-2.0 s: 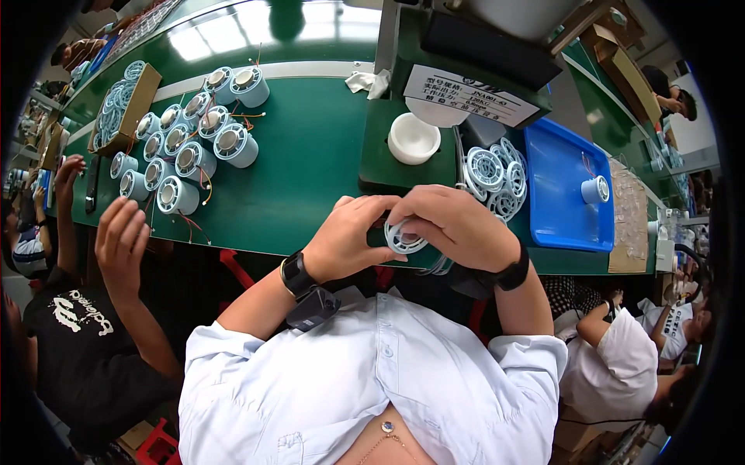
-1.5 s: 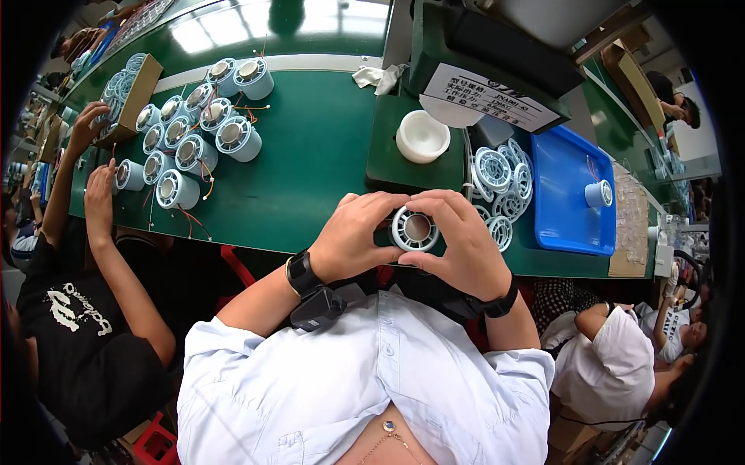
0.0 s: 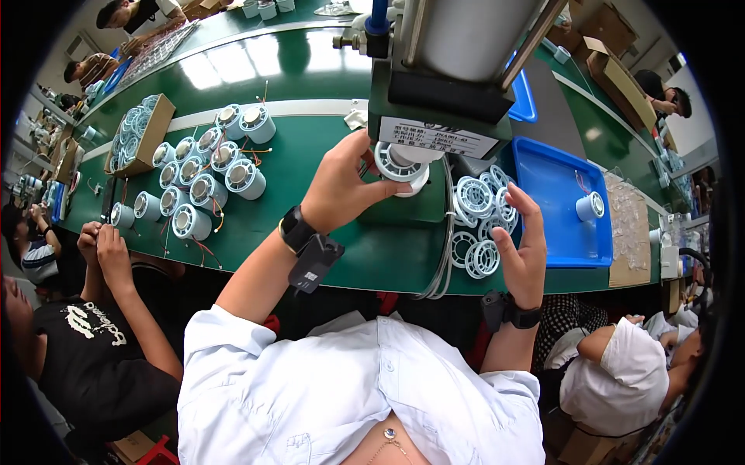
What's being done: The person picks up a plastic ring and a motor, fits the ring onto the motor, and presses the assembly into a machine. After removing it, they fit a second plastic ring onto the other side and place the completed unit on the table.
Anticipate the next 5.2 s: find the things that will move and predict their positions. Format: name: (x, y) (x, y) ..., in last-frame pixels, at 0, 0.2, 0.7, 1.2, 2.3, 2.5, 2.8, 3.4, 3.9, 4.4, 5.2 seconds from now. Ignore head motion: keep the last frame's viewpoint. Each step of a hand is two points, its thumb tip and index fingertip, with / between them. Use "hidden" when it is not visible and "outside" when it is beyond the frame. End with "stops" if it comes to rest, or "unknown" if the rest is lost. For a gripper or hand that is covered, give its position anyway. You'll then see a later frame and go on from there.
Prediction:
light blue motor with wires: (399, 162) (410, 164) (409, 166) (404, 166) (578, 198) stops
light blue motor with wires: (244, 179) (244, 179) (244, 179) (276, 196) (330, 230) (338, 234) (354, 239) (386, 242) (390, 248) stops
light blue plastic ring: (399, 159) (411, 162) (411, 160) (405, 161) (585, 195) stops
light blue plastic ring: hidden hidden hidden hidden hidden (500, 203) (472, 192) (388, 241) (393, 249) stops
left hand: (401, 193)/(389, 143) (410, 189)/(398, 143) (306, 171)/(292, 138) (273, 218)/(281, 171) (336, 255)/(324, 211) (345, 258)/(335, 213) (356, 266)/(353, 217) (390, 274)/(378, 220) (382, 272)/(380, 224) stops
right hand: (487, 231)/(508, 188) (489, 210)/(503, 175) (470, 175)/(471, 162) (401, 180)/(410, 149) (574, 196)/(593, 177) (511, 206)/(517, 173) (474, 208)/(472, 178) (390, 262)/(389, 220) (382, 279)/(376, 226) (377, 273)/(386, 223) (383, 276)/(382, 225)

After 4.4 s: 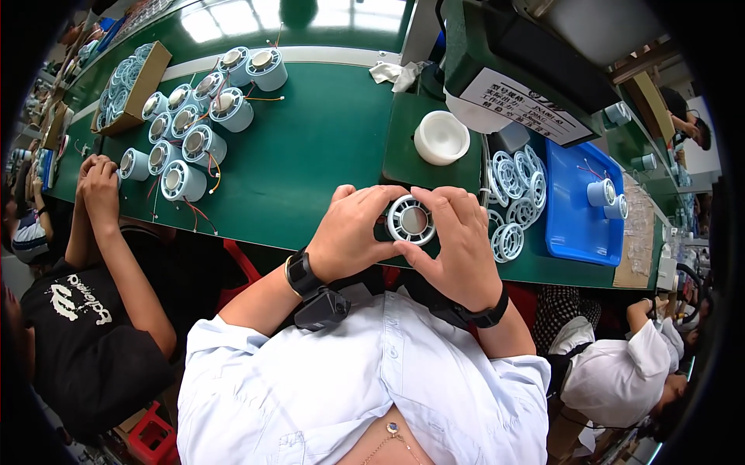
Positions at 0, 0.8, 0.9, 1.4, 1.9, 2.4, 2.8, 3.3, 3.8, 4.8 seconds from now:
light blue motor with wires: (411, 221) (408, 220) (407, 220) (405, 221) (437, 128) (434, 135) (443, 136) (593, 196) (600, 201) (600, 201)
light blue motor with wires: hidden hidden hidden (250, 163) (250, 163) (250, 163) (266, 173) (329, 183) (373, 198) (452, 131)
light blue plastic ring: (411, 221) (408, 220) (407, 219) (404, 221) (439, 122) (437, 127) (447, 130) (597, 194) (609, 201) (609, 201)
left hand: (403, 247)/(405, 196) (398, 245)/(402, 195) (398, 245)/(402, 195) (402, 250)/(404, 194) (446, 156)/(440, 102) (347, 148)/(332, 94) (269, 201)/(264, 147) (331, 214)/(329, 155) (368, 228)/(365, 173) (372, 144)/(355, 101)
right hand: (399, 249)/(416, 194) (405, 252)/(412, 195) (404, 253)/(411, 194) (428, 256)/(455, 187) (531, 184)/(548, 149) (496, 154)/(497, 142) (456, 152)/(462, 124) (584, 192)/(602, 179) (526, 207)/(542, 185) (500, 160)/(498, 141)

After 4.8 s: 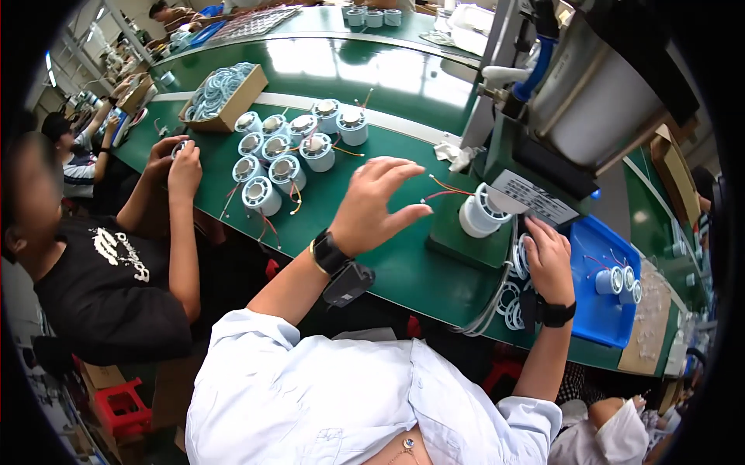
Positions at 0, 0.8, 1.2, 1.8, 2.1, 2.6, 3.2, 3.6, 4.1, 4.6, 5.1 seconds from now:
light blue motor with wires: (488, 208) (537, 220) (598, 274) (598, 272) (598, 272) (598, 272) (598, 272) hidden hidden hidden hidden
light blue motor with wires: (261, 195) (346, 237) (402, 238) (480, 203) (478, 202) (476, 207) (574, 244) (599, 259) (605, 261) stops
light blue motor with wires: hidden hidden hidden hidden hidden hidden (332, 178) (356, 209) (455, 196) (477, 205) (477, 209)
light blue motor with wires: (317, 151) (317, 151) (317, 151) (317, 151) (317, 151) (317, 151) (317, 151) (317, 151) (317, 151) (317, 151) (354, 198)
left hand: (421, 208)/(414, 171) (347, 261)/(354, 217) (400, 265)/(399, 211) (475, 226)/(482, 179) (472, 225)/(478, 182) (379, 241)/(383, 216) (344, 195)/(338, 157) (351, 227)/(364, 190) (450, 223)/(455, 171) (463, 220)/(472, 177) (361, 218)/(364, 191)
right hand: (524, 237)/(525, 221) (533, 225)/(549, 196) (597, 278)/(619, 261) (536, 280)/(560, 242) (536, 251)/(543, 220) (516, 231)/(522, 210) (566, 254)/(588, 232) (591, 269)/(614, 252) (540, 278)/(559, 241) (523, 234)/(529, 213) (513, 227)/(521, 207)

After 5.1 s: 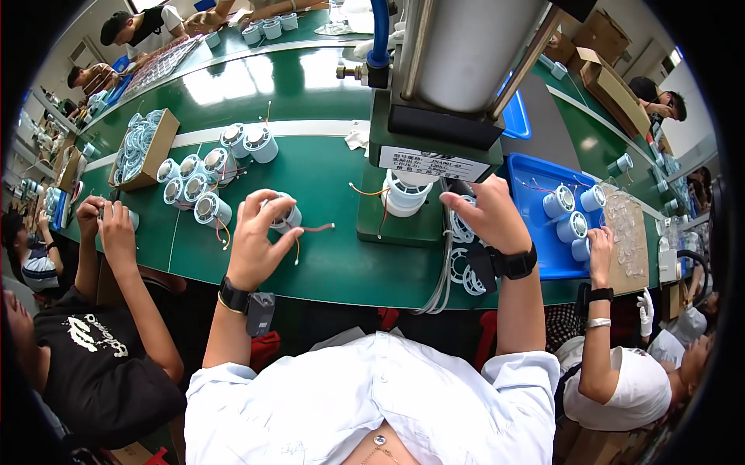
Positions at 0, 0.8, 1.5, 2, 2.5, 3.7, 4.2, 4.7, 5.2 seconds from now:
light blue motor with wires: (407, 188) (563, 205) stops
light blue motor with wires: (282, 213) (331, 243) (385, 266) (401, 270) (401, 272) (405, 183) stops
light blue plastic ring: hidden hidden (486, 244) (404, 270) (403, 273) (406, 178) stops
left hand: (296, 230)/(290, 204) (325, 268)/(328, 220) (378, 290)/(376, 244) (393, 291)/(393, 250) (394, 292)/(393, 252) (407, 206)/(399, 161) (402, 205)/(396, 160) (402, 206)/(389, 172) (404, 208)/(385, 178)
right hand: (449, 196)/(454, 173) (553, 209)/(569, 188) (472, 266)/(486, 216) (389, 290)/(402, 243) (395, 299)/(404, 244) (452, 212)/(463, 179) (412, 203)/(418, 167) stops

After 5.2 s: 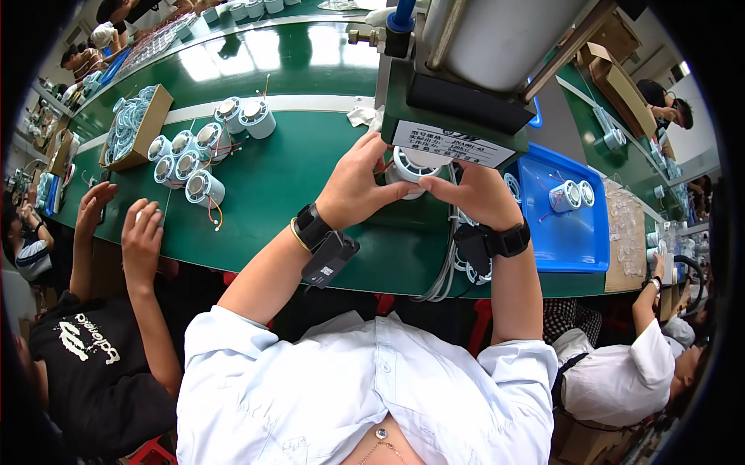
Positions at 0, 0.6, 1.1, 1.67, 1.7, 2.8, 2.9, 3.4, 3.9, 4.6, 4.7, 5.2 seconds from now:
light blue motor with wires: (416, 166) (412, 173) (411, 164) (576, 218) (578, 219) (584, 223) stops
light blue motor with wires: hidden (218, 228) (236, 231) (309, 188) (320, 182) (411, 173) (411, 173) (427, 165) (564, 205) (569, 210) stops
light blue motor with wires: (204, 188) (204, 188) (204, 188) (204, 188) (204, 188) (204, 188) (208, 190) (222, 177) (271, 210) (372, 244) (381, 244) (402, 254)
light blue plastic ring: (417, 162) (416, 166) (411, 160) (583, 216) (585, 217) (591, 222) stops
light blue plastic ring: hidden hidden hidden (486, 264) (486, 264) (486, 264) (486, 264) (486, 264) (486, 264) (488, 256) (498, 248) (401, 253)
left hand: (410, 190)/(390, 158) (336, 200)/(323, 164) (247, 246)/(234, 209) (323, 215)/(303, 170) (335, 209)/(316, 162) (249, 181)/(231, 156) (228, 193)/(210, 174) (235, 186)/(212, 164) (284, 229)/(266, 188) (366, 271)/(370, 221) (372, 270)/(374, 219) (393, 276)/(397, 229)
right hand: (419, 184)/(421, 151) (471, 180)/(470, 170) (412, 179)/(423, 164) (582, 217)/(605, 206) (581, 214)/(605, 202) (466, 183)/(467, 168) (463, 183)/(467, 166) (415, 183)/(419, 161) (557, 209)/(576, 185) (483, 277)/(491, 235) (488, 271)/(498, 228) (414, 278)/(393, 235)

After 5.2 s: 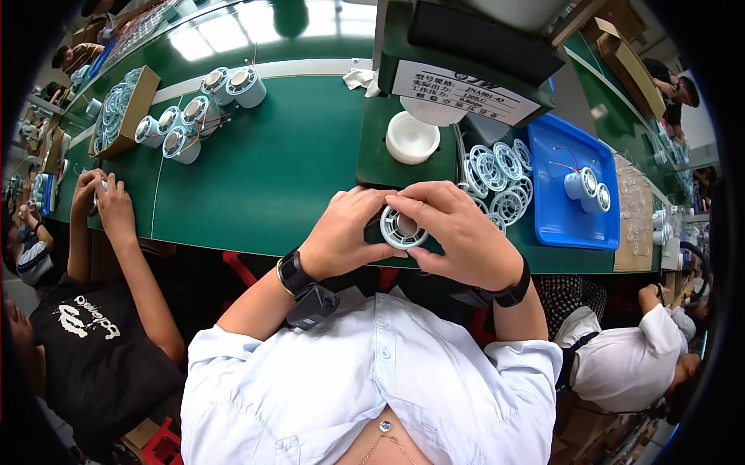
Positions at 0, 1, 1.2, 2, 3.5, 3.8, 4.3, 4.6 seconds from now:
light blue motor with wires: (404, 224) (411, 223) (409, 222) (410, 223) (413, 137) (413, 137) (564, 178) (579, 171)
light blue motor with wires: hidden hidden hidden hidden (253, 146) (255, 165) (274, 167) (312, 148)
light blue plastic ring: (403, 224) (410, 223) (409, 222) (410, 223) (416, 130) (416, 130) (567, 177) (585, 170)
right hand: (418, 250)/(394, 204) (406, 252)/(413, 198) (407, 249)/(413, 197) (409, 250)/(413, 196) (473, 150)/(475, 131) (442, 152)/(444, 123) (553, 191)/(575, 166) (571, 176)/(591, 157)

